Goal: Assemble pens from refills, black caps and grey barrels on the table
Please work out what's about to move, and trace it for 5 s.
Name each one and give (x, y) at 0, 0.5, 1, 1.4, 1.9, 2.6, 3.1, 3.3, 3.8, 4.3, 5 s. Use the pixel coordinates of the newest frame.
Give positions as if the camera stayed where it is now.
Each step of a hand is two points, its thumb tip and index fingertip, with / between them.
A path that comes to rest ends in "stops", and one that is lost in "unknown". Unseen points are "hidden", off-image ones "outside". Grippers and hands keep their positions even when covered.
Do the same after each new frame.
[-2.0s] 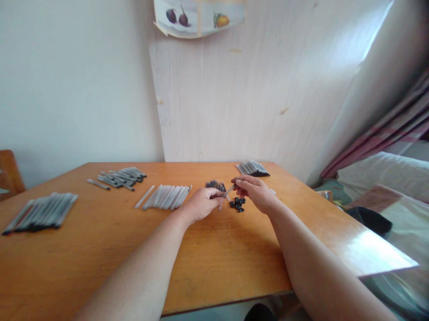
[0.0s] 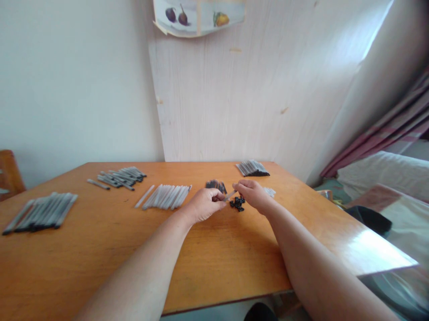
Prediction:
grey pen with black end: (227, 197) (226, 194) (226, 194) (226, 193) (225, 194) (225, 196) (220, 187) (219, 184) (219, 183) (217, 182) (201, 178)
clear pen cap: hidden hidden hidden hidden hidden hidden hidden hidden hidden (255, 192) (223, 197)
left hand: (226, 205)/(226, 203) (227, 198)/(225, 207) (227, 201)/(224, 201) (226, 197)/(225, 204) (226, 196)/(226, 204) (228, 201)/(225, 205) (223, 192)/(221, 197) (221, 190)/(220, 195) (222, 189)/(220, 193) (220, 188)/(218, 191) (209, 178)/(205, 180)
right hand: (233, 185)/(242, 195) (238, 182)/(236, 185) (235, 184)/(235, 188) (237, 182)/(238, 187) (238, 180)/(239, 185) (237, 182)/(239, 186) (261, 177)/(261, 182) (260, 190)/(261, 192) (256, 194)/(261, 197) (257, 196)/(261, 198) (226, 198)/(224, 200)

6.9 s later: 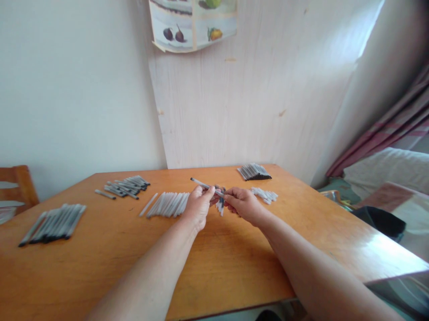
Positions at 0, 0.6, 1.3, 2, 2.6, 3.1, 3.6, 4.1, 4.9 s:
grey pen with black end: (209, 188) (207, 187) (216, 191) (221, 197) (224, 189) (250, 170) stops
left hand: (216, 187)/(213, 189) (213, 185)/(211, 186) (217, 198)/(220, 195) (213, 200)/(218, 197) (211, 198)/(213, 186) (212, 198)/(215, 190) (214, 198)/(217, 191) stops
right hand: (225, 197)/(226, 203) (223, 199)/(222, 203) (238, 186)/(234, 184) (234, 195)/(234, 201) (237, 194)/(240, 197) (257, 177)/(258, 180) (254, 174)/(255, 177) (251, 175)/(252, 177) (251, 178)/(253, 178)

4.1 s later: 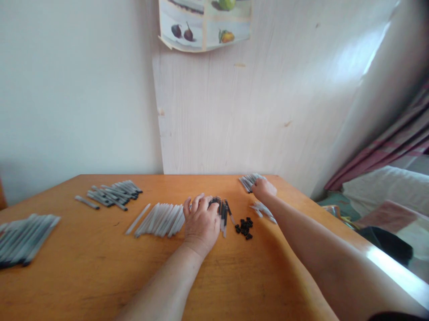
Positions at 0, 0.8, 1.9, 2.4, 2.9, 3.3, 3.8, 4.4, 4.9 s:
left hand: (216, 214)/(220, 209) (216, 214)/(219, 209) (214, 214)/(218, 208) (210, 211)/(213, 206) (183, 200)/(183, 196) (186, 213)/(185, 215) (184, 218)/(184, 218) (187, 218)/(185, 219) (188, 218)/(186, 218)
right hand: (254, 186)/(255, 189) (254, 190)/(255, 190) (265, 188)/(266, 190) (260, 199)/(261, 202) stops

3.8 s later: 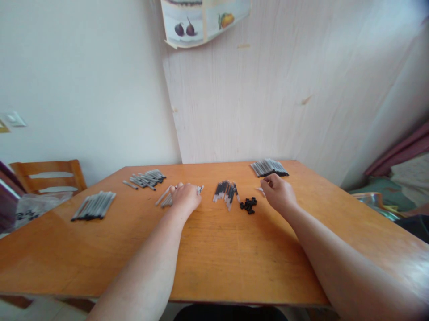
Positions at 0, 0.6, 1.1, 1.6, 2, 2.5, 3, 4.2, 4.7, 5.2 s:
grey pen barrel: (200, 190) (201, 190) (201, 190) (208, 191) (228, 197) (236, 188) (241, 184) (242, 183) stops
thin pen refill: hidden hidden hidden hidden hidden hidden (216, 192) (215, 191) (213, 191) (210, 184)
left hand: (197, 196)/(197, 197) (199, 196)/(198, 197) (200, 196)/(199, 197) (204, 195)/(203, 197) (224, 198)/(224, 197) (214, 184)/(215, 186) (213, 197)/(211, 197) (214, 197)/(211, 197) (208, 198)/(205, 198) (202, 192)/(201, 192)
right hand: (264, 182)/(264, 185) (264, 182)/(264, 185) (263, 182)/(264, 185) (262, 183)/(262, 185) (251, 189)/(246, 185) (247, 194)/(244, 197) (250, 190)/(248, 193) (251, 190)/(248, 193) stops

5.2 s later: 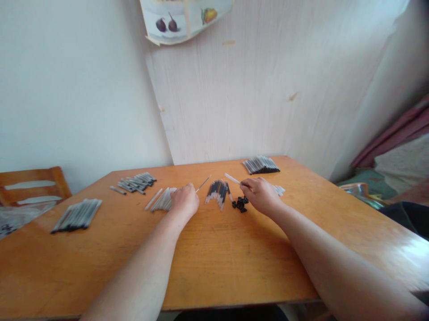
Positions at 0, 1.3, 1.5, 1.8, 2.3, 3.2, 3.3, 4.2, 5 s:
grey pen barrel: (236, 181) (238, 181) (238, 182) (238, 183) (231, 189) (220, 187) (217, 186) (214, 193) (218, 200)
left hand: (193, 194)/(193, 194) (195, 187)/(197, 185) (195, 188)/(197, 186) (195, 188)/(198, 186) (197, 186)/(197, 184) (223, 190)/(225, 190) (220, 188)/(223, 189) (218, 187)/(217, 190) (223, 194)/(223, 199)
right hand: (244, 187)/(242, 190) (249, 185)/(247, 185) (248, 185)/(246, 185) (248, 185)/(245, 185) (241, 191)/(237, 192) (230, 198)/(225, 200) (231, 195)/(228, 198) (251, 212)/(247, 211) (249, 199)/(246, 197)

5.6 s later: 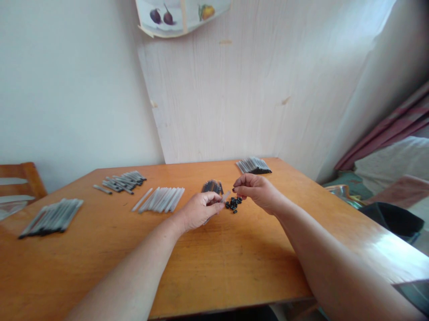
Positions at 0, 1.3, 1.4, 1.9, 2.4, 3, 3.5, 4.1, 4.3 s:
right hand: (236, 191)/(236, 188) (236, 195)/(234, 193) (235, 195)/(234, 193) (234, 196)/(233, 193) (233, 195)/(236, 197) (232, 186)/(241, 204) (233, 192)/(236, 198) (233, 184)/(236, 198) (234, 188)/(232, 193)

